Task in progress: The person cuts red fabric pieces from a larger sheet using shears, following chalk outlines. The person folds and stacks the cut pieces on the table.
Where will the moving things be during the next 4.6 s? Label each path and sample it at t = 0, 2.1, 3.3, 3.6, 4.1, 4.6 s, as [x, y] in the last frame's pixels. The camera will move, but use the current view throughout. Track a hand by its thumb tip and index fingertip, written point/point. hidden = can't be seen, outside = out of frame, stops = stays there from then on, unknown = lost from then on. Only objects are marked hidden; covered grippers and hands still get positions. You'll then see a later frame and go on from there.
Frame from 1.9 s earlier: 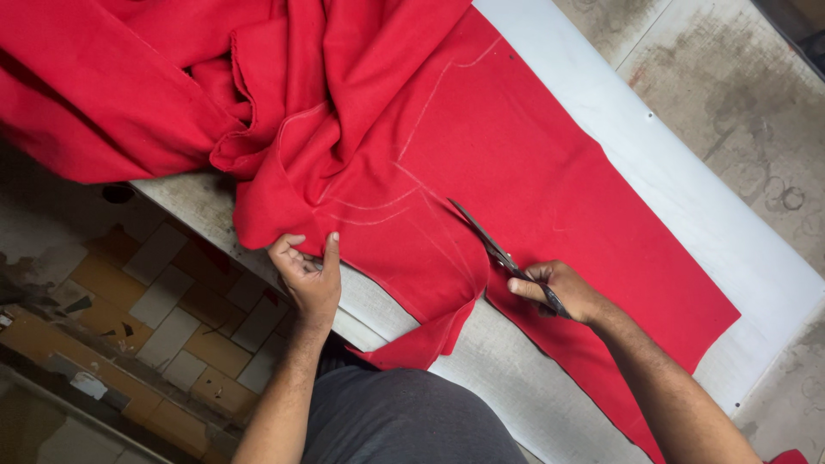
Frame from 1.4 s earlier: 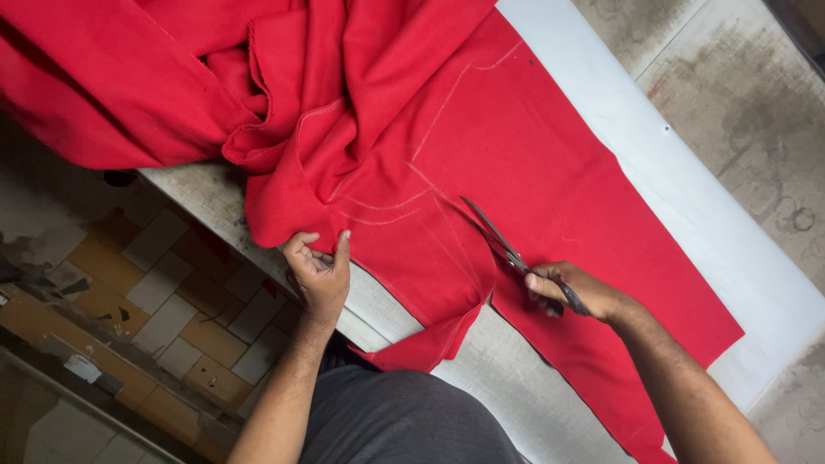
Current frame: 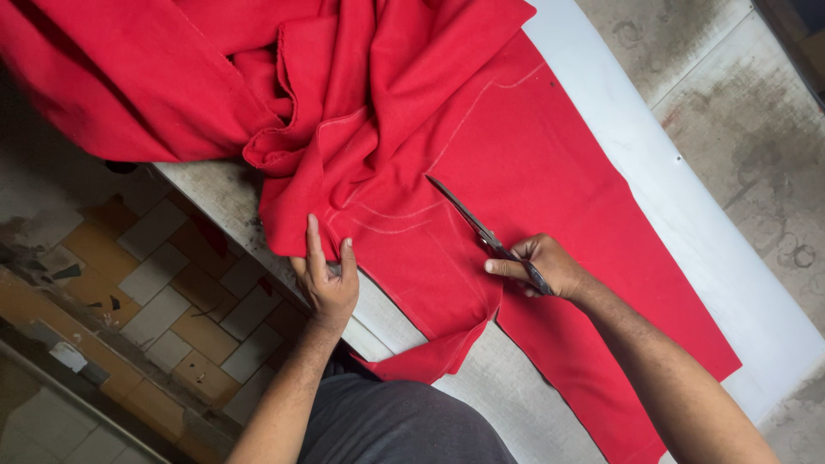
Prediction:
black-handled tailor's shears: [494, 245] [405, 420] [407, 205] [407, 203] [412, 189] [431, 170]
large crumpled red fabric sheet: [277, 90] [230, 3] stops
left hand: [349, 242]/[313, 218] [430, 260]/[459, 188] [382, 186]/[404, 162] [383, 184]/[402, 157] [380, 180]/[398, 155] [374, 169]/[391, 150]
right hand: [489, 266]/[522, 282] [380, 435]/[360, 442] [400, 214]/[366, 246] [395, 213]/[366, 245] [404, 198]/[370, 229] [434, 180]/[390, 210]

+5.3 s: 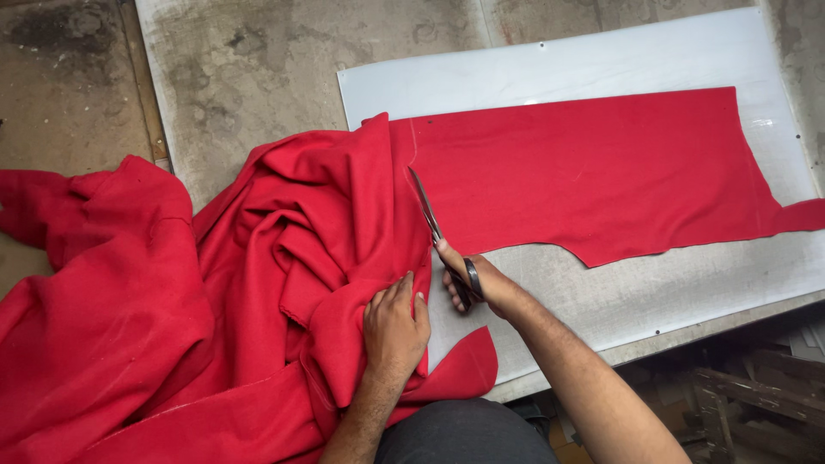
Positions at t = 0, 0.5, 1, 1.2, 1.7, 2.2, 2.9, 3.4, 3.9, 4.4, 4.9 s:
black-handled tailor's shears: [438, 240] [434, 242] [403, 222] [396, 203] [397, 208] [400, 200] [406, 207] [426, 196] [423, 188] [419, 172] [499, 272]
large crumpled red fabric sheet: [235, 329] [233, 329] [233, 302] [229, 295] [222, 296] [220, 289] [218, 279] [219, 280] [216, 283] [219, 278] [333, 249]
left hand: [419, 297]/[408, 274] [404, 292]/[397, 274] [315, 268]/[317, 251] [314, 271]/[319, 253] [348, 182]/[339, 142] [405, 120]/[387, 121] [406, 123]/[390, 121] [408, 124]/[390, 123] [409, 123]/[391, 123] [411, 124]/[389, 117] [398, 126]/[389, 90]
right hand: [443, 243]/[451, 285] [429, 253]/[445, 282] [414, 219]/[387, 259] [404, 200]/[377, 236] [412, 201]/[383, 233] [414, 195]/[388, 221] [414, 203]/[395, 239] [441, 185]/[422, 232] [424, 187]/[425, 225] [416, 170]/[418, 209] [494, 294]/[501, 319]

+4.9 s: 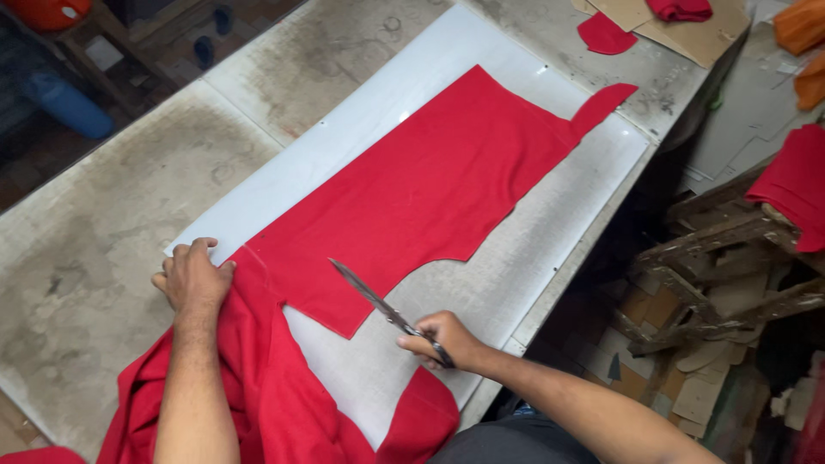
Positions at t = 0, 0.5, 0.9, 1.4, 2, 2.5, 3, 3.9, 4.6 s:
black-handled tailor's shears: [394, 318] [595, 252] [603, 217] [607, 177] [591, 173] [585, 165] [579, 159] [563, 144] [551, 132]
large crumpled red fabric sheet: [245, 400] [249, 440] stops
left hand: [241, 259]/[214, 238] [460, 205]/[456, 196] [525, 185]/[520, 172] [564, 154]/[560, 139] [563, 155]/[563, 148] [568, 151]/[566, 144] [570, 151]/[567, 145] stops
right hand: [400, 339]/[422, 354] [613, 255]/[608, 291] [622, 196]/[624, 238] [616, 172]/[618, 204] [595, 178]/[612, 201] [591, 168]/[606, 192] [578, 167]/[599, 182] [560, 148]/[578, 167] [560, 135]/[569, 156]

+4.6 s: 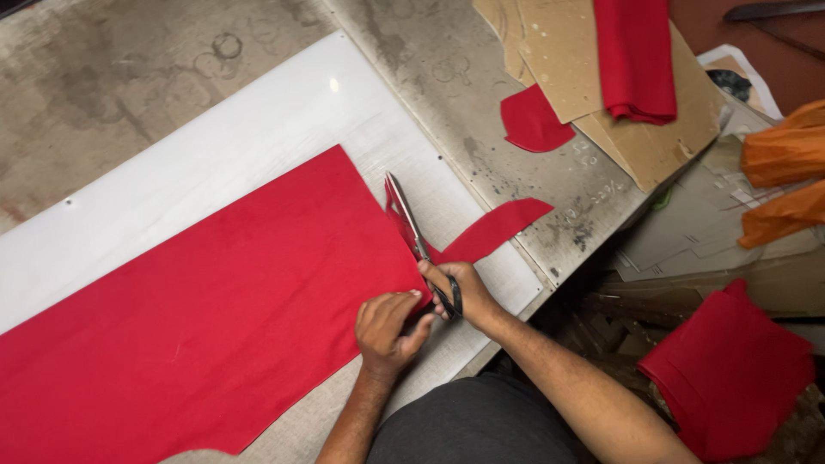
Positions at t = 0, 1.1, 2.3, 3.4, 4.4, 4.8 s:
black-handled tailor's shears: [423, 255] [507, 382] [427, 420] [418, 428] [397, 442] [506, 407]
red fabric strip: [498, 226] [458, 286] [424, 325] [408, 353] [402, 360] [402, 364]
curled red fabric scrap: [412, 242] [406, 340] [368, 408] [343, 443] outside outside
left hand: [428, 307]/[416, 296] [420, 336]/[408, 305] [373, 400]/[349, 381] [356, 423]/[354, 429] [347, 447]/[347, 445] [381, 426]/[373, 408]
right hand: [430, 265]/[438, 293] [523, 398]/[524, 416] [433, 439]/[450, 456] [431, 442]/[440, 454] [408, 463]/outside [521, 407]/[518, 438]

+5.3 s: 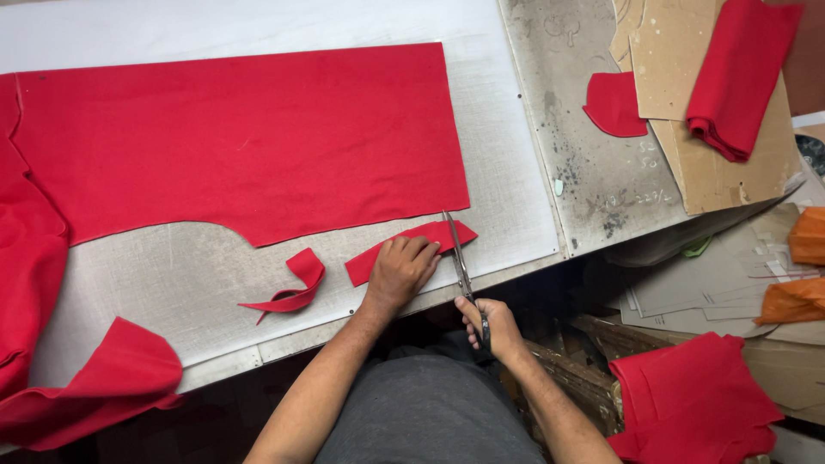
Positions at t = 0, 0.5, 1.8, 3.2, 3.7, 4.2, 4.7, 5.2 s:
black-handled tailor's shears: [465, 286] [482, 311] [463, 299] [457, 299] [449, 297] [534, 213] [606, 153] [599, 156]
red fabric strip: [402, 250] [391, 240] [384, 256] [404, 277] [398, 279] [365, 294] [491, 223] [608, 100]
left hand: [436, 257]/[435, 243] [406, 250]/[405, 238] [423, 281]/[416, 271] [428, 292]/[418, 274] [423, 294]/[411, 275] [380, 301]/[373, 280] [517, 246]/[501, 179] [445, 266]/[461, 240]
right hand: [460, 298]/[468, 325] [489, 324]/[493, 349] [465, 317]/[479, 322] [459, 317]/[482, 332] [453, 317]/[472, 334] [525, 240]/[542, 253] [574, 189]/[585, 171] [614, 86]/[637, 66]

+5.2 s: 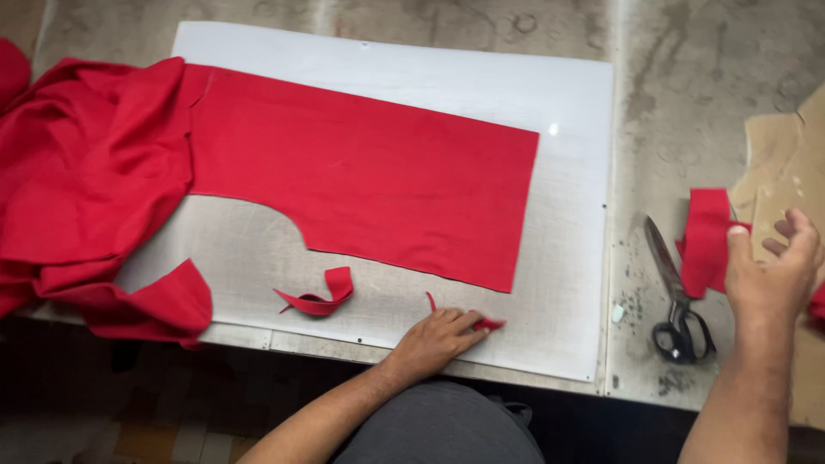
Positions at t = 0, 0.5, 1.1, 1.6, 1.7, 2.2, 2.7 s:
red fabric garment panel: [351, 164] [351, 164] [351, 164] [346, 170] [353, 173] [374, 231] [375, 230]
curled red fabric scrap: [324, 299] [352, 292] [378, 369] hidden hidden hidden hidden
thin red fabric sliver: [432, 303] [432, 303] [432, 303] [432, 303] [432, 303] [430, 341] [433, 404]
left hand: [462, 339]/[486, 321] [342, 317]/[347, 295] [210, 184]/[166, 166] [218, 151]/[200, 152] [216, 156]/[200, 144] [235, 253]/[229, 244] [242, 243]/[227, 224]
right hand: [715, 231]/[751, 218] [444, 341]/[438, 320] [525, 281]/[535, 276] [495, 226]/[512, 223] [517, 233]/[528, 229] [448, 346]/[456, 337] [453, 416]/[459, 417]

